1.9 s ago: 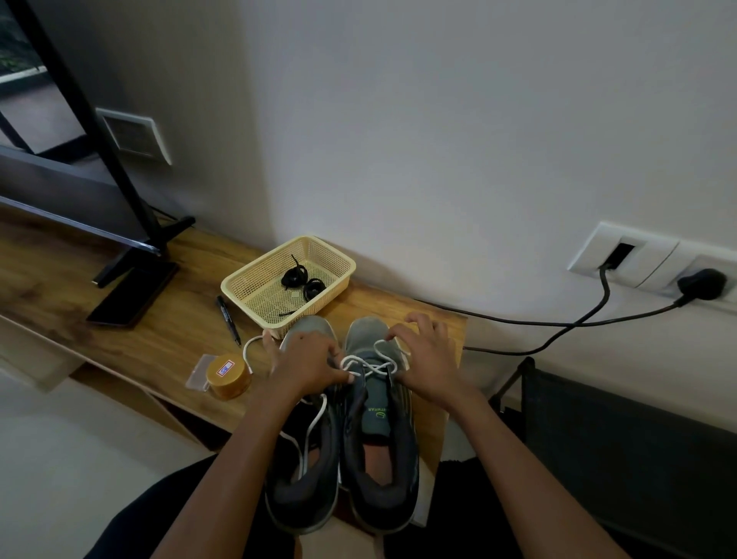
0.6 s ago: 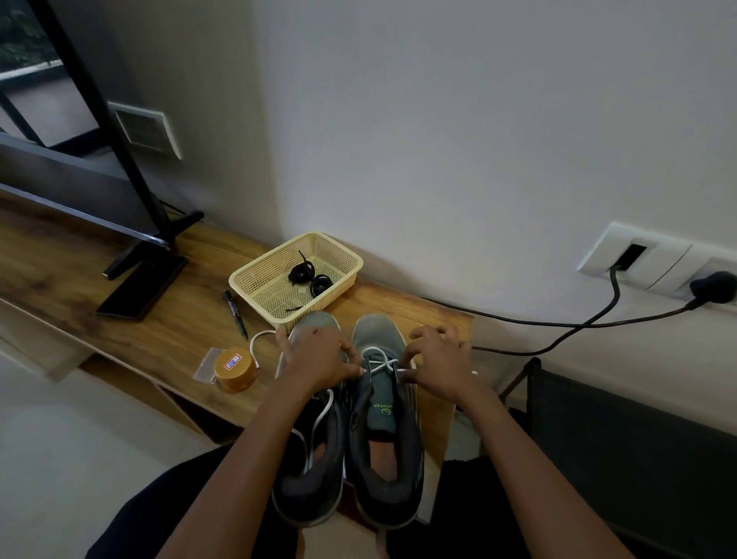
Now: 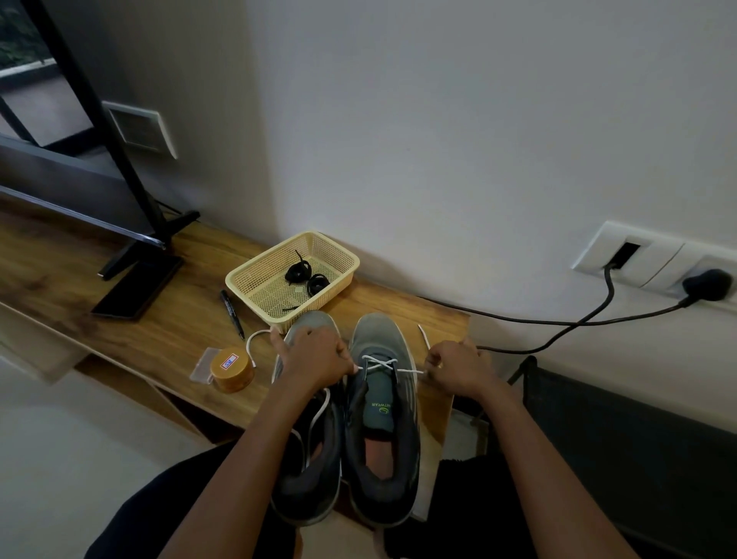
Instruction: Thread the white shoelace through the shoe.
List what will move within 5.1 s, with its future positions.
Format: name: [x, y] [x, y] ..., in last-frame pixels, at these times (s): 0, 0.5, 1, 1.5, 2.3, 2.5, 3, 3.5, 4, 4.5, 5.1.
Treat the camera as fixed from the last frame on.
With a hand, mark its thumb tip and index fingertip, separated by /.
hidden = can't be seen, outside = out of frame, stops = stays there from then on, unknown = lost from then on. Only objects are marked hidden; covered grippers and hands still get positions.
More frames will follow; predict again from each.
white shoelace: [381, 364] [390, 362] [386, 333] [433, 365] [377, 363] [369, 366] [365, 366] [363, 368] [365, 364] [358, 367] [360, 368]
left hand: [359, 361]/[345, 367] [395, 328]/[404, 314] [387, 298]/[396, 289] [362, 337]/[353, 344] [345, 366]/[344, 379] [348, 361]/[340, 379] [349, 365]/[339, 378] [350, 368]/[338, 382] [358, 367]/[361, 362] [334, 351]/[332, 354] [354, 362]/[348, 359]
right hand: [424, 363]/[424, 370] [425, 313]/[424, 311] [459, 255]/[439, 243] [514, 254]/[517, 249] [384, 351]/[385, 357] [376, 367]/[377, 374] [373, 367]/[369, 376] [367, 378]/[365, 386] [366, 372]/[370, 368] [371, 373]/[371, 366] [370, 372]/[369, 359]

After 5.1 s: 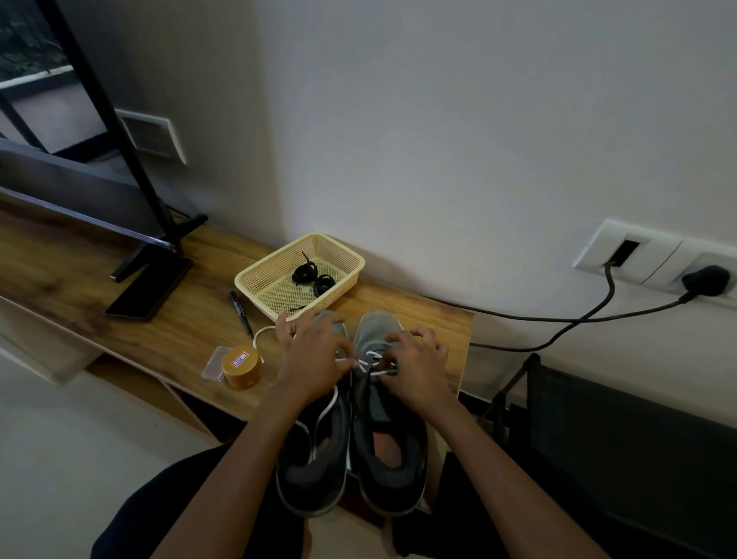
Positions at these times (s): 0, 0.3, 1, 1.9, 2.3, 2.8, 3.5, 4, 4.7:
white shoelace: [367, 364] [362, 357] [365, 366] [360, 363] [357, 363] [372, 365] [379, 362] [379, 363] [359, 344]
left hand: [361, 358]/[356, 356] [355, 356]/[354, 340] [350, 351]/[346, 351] [351, 365]/[352, 341] [336, 343]/[334, 343] [360, 366]/[354, 365] [361, 360]/[352, 368] [366, 359]/[357, 352] [284, 221]/[316, 238]
right hand: [377, 368]/[376, 355] [375, 369]/[374, 354] [374, 370]/[375, 355] [372, 371]/[374, 356] [374, 371]/[375, 357] [376, 374]/[378, 356] [390, 376]/[403, 371] stops

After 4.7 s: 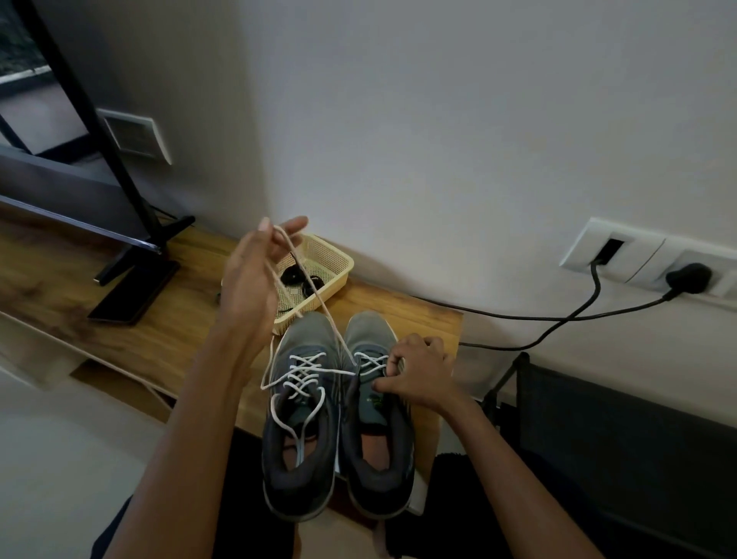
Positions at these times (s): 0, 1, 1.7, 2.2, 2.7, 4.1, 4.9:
white shoelace: [344, 346] [352, 367] [385, 366] [385, 368] [385, 368] [380, 359] [384, 361]
left hand: [267, 222]/[298, 239] [254, 199]/[261, 189] [381, 354]/[380, 356] [380, 364]/[375, 374] [376, 392]/[376, 397] [380, 374]/[381, 376] [379, 372]/[380, 376]
right hand: [374, 381]/[389, 374] [382, 386]/[387, 376] [404, 377]/[394, 389] [388, 378]/[389, 380] [394, 379]/[391, 377] [385, 387]/[385, 368] [393, 368]/[388, 366]

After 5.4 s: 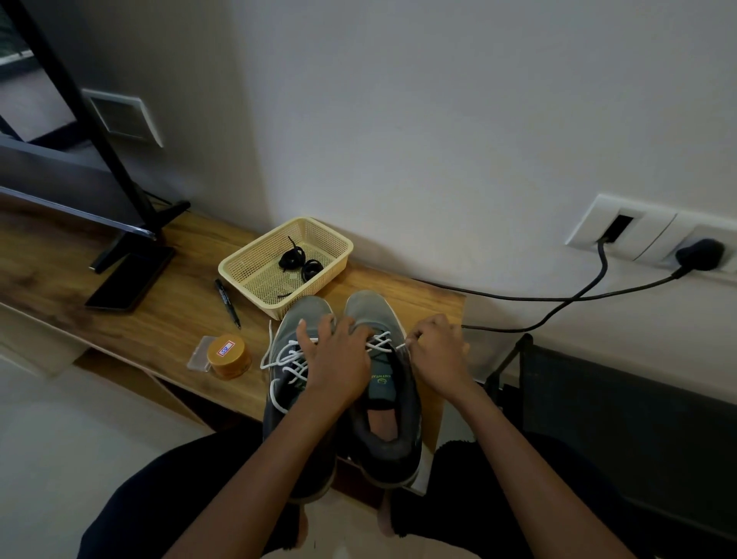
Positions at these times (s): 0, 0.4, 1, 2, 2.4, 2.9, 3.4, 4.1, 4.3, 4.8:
white shoelace: [382, 343] [381, 344] [379, 342] [374, 340] [378, 341] [376, 341] [377, 342] [381, 341] [384, 341] [399, 325]
left hand: [361, 340]/[371, 322] [369, 335]/[364, 319] [368, 342]/[359, 330] [359, 346]/[355, 345] [355, 342]/[350, 347] [356, 342]/[351, 347] [360, 344]/[356, 344] [357, 340]/[352, 345] [355, 331]/[346, 340] [395, 275]/[398, 250]
right hand: [411, 332]/[410, 335] [418, 335]/[413, 322] [435, 333]/[435, 331] [394, 343]/[390, 339] [430, 340]/[431, 341] [411, 340]/[408, 341] [396, 347]/[398, 345] [429, 344]/[428, 354] [435, 320]/[431, 316] [418, 275]/[406, 252]

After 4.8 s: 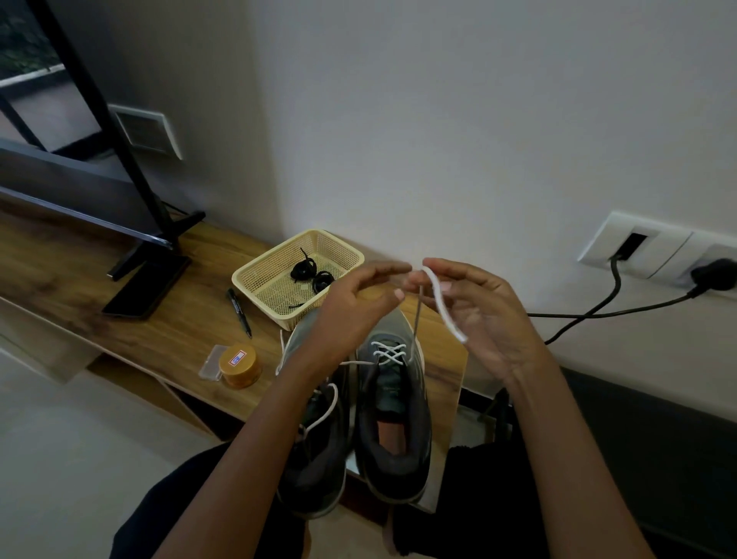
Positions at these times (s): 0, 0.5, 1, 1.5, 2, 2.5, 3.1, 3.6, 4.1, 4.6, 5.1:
white shoelace: [412, 340] [410, 342] [403, 341] [400, 348] [385, 353] [375, 355] [373, 356] [366, 364] [360, 362] [370, 354] [370, 358]
left hand: [409, 290]/[412, 266] [389, 288]/[391, 264] [380, 280]/[387, 292] [399, 330]/[397, 325] [390, 378]/[365, 376] [359, 369]/[359, 375] [361, 376]/[356, 377] [363, 369]/[357, 370] [357, 361]/[361, 356] [361, 360]/[360, 355] [363, 360]/[360, 360]
right hand: [432, 290]/[420, 268] [420, 295]/[403, 274] [406, 287]/[402, 273] [391, 286]/[390, 271] [393, 347]/[384, 340] [388, 352]/[378, 352] [376, 358]/[372, 359] [371, 366]/[372, 359] [375, 366]/[370, 367] [373, 366]/[377, 359] [365, 370]/[364, 354]

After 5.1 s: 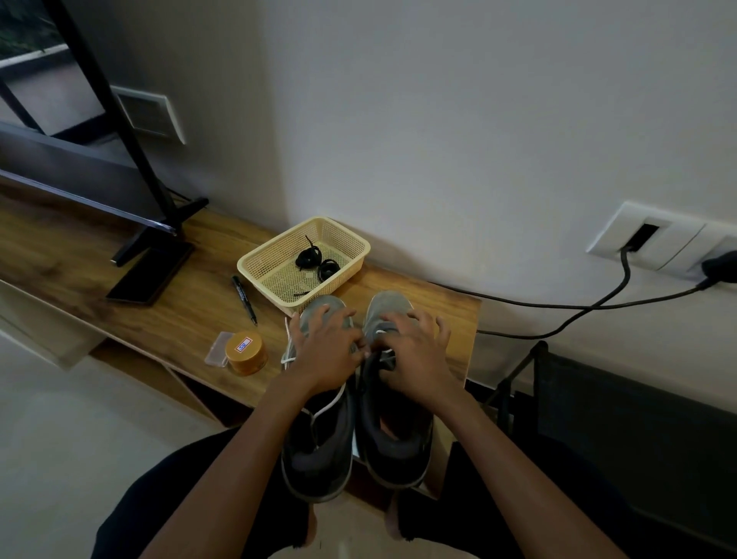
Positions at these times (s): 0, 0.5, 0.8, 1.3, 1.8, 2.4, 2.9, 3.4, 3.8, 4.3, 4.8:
white shoelace: [378, 346] [392, 346] [390, 347] [396, 345] [394, 344] [396, 342] [396, 342] [391, 342] [393, 340] [383, 336] [376, 308]
left hand: [370, 348]/[367, 348] [370, 353]/[374, 339] [358, 344]/[353, 341] [374, 347]/[369, 346] [373, 349]/[365, 349] [377, 347]/[375, 344] [373, 349]/[373, 341] [360, 345]/[354, 352] [375, 340]/[366, 337] [359, 257]/[373, 279] [291, 236]/[289, 223]
right hand: [373, 358]/[371, 342] [395, 358]/[394, 322] [403, 359]/[424, 347] [403, 357]/[420, 361] [403, 355]/[410, 349] [406, 353]/[416, 344] [403, 352]/[415, 346] [408, 354]/[424, 354] [408, 326]/[418, 340] [358, 309]/[361, 302] [365, 302]/[370, 296]

